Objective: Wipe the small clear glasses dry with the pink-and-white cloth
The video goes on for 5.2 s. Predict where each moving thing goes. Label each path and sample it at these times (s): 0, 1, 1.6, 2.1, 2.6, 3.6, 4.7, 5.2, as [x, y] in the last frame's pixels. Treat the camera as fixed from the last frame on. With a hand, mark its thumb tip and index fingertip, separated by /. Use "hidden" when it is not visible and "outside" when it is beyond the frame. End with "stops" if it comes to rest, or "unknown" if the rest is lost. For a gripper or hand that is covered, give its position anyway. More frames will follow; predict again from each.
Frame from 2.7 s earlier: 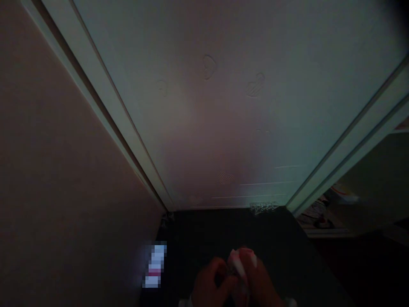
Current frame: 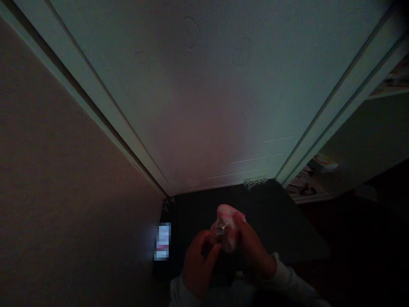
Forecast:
small clear glass: [218, 232] [223, 230] [209, 227] [205, 218] [205, 218] [216, 214] [215, 214] [211, 218]
pink-and-white cloth: [228, 224] [244, 214] [222, 219] [217, 220] [216, 223] [221, 210] [220, 215] [217, 221]
left hand: [218, 244]/[217, 239] [223, 239]/[220, 237] [208, 236]/[206, 232] [203, 222]/[203, 224] [197, 211]/[203, 223] [215, 225]/[219, 220] [213, 227]/[213, 217] [206, 214]/[208, 229]
right hand: [236, 214]/[221, 216] [243, 211]/[236, 208] [223, 210]/[218, 217] [219, 223]/[209, 215] [220, 216]/[207, 211] [223, 216]/[219, 213] [221, 215]/[216, 210] [219, 222]/[214, 219]

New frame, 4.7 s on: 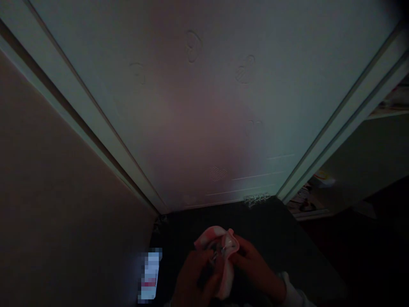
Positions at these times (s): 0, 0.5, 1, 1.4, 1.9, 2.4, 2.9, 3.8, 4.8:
small clear glass: [217, 252] [212, 257] [216, 249] [216, 253] [221, 263] [222, 261] [221, 263] [220, 263] [219, 260]
pink-and-white cloth: [223, 253] [219, 261] [223, 254] [223, 258] [227, 258] [229, 250] [230, 251] [228, 250] [228, 255]
left hand: [215, 273]/[214, 256] [205, 255]/[208, 274] [209, 259]/[210, 251] [211, 272]/[210, 255] [209, 262]/[214, 282] [218, 278]/[219, 261] [216, 275]/[216, 265] [213, 271]/[218, 262] [212, 270]/[216, 265]
right hand: [225, 255]/[218, 246] [221, 263]/[215, 256] [227, 252]/[221, 241] [225, 255]/[218, 244] [229, 267]/[222, 265] [227, 260]/[221, 237] [235, 256]/[224, 244] [229, 262]/[227, 258] [227, 261]/[225, 259]

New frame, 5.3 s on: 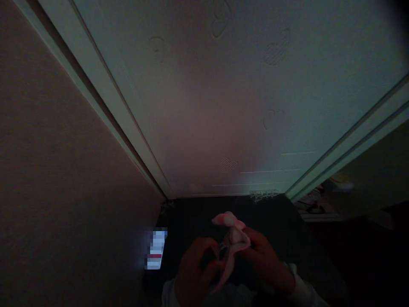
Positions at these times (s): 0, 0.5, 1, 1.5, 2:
left hand: [215, 260]/[218, 253] [211, 246]/[215, 242] [212, 253]/[214, 239] [212, 255]/[215, 239] [220, 264]/[221, 253]

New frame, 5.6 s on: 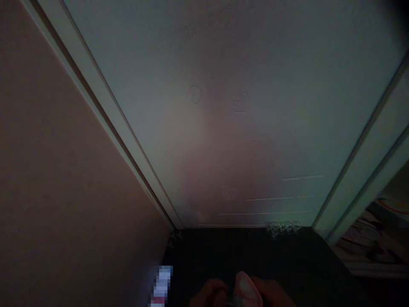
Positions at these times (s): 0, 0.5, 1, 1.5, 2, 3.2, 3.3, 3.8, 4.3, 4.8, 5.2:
small clear glass: hidden hidden outside outside outside [212, 266] [212, 260] [210, 261] [218, 292] [213, 292] [209, 292]
pink-and-white cloth: hidden hidden outside outside outside [227, 277] [227, 269] [226, 271] outside outside [222, 300]

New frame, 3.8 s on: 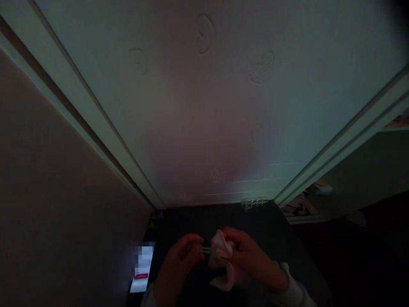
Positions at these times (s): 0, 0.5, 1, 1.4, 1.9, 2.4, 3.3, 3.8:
small clear glass: [207, 251] [214, 276] [210, 278] [206, 280] [203, 283] [209, 272] [208, 280] [209, 282]
pink-and-white cloth: [224, 258] [233, 294] [228, 300] [221, 284] [219, 297] [218, 279] [224, 298] [226, 294]
left hand: [204, 247]/[204, 242] [206, 285]/[208, 264] [202, 275]/[206, 265] [200, 271]/[203, 272] [200, 279]/[203, 271] [202, 279]/[205, 265] [204, 272]/[204, 267] [206, 275]/[207, 274]
right hand: [217, 256]/[218, 251] [223, 279]/[222, 277] [219, 284]/[214, 279] [214, 284]/[213, 266] [216, 293]/[213, 289] [214, 275]/[214, 272] [218, 282]/[218, 275] [222, 291]/[218, 276]

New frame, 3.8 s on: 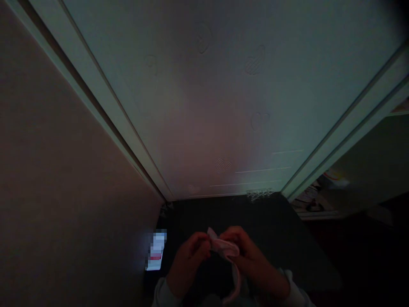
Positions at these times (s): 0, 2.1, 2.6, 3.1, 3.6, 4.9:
small clear glass: [213, 246] hidden hidden [203, 248] [207, 235] [211, 252]
pink-and-white cloth: [228, 254] hidden hidden [216, 250] [225, 245] [225, 259]

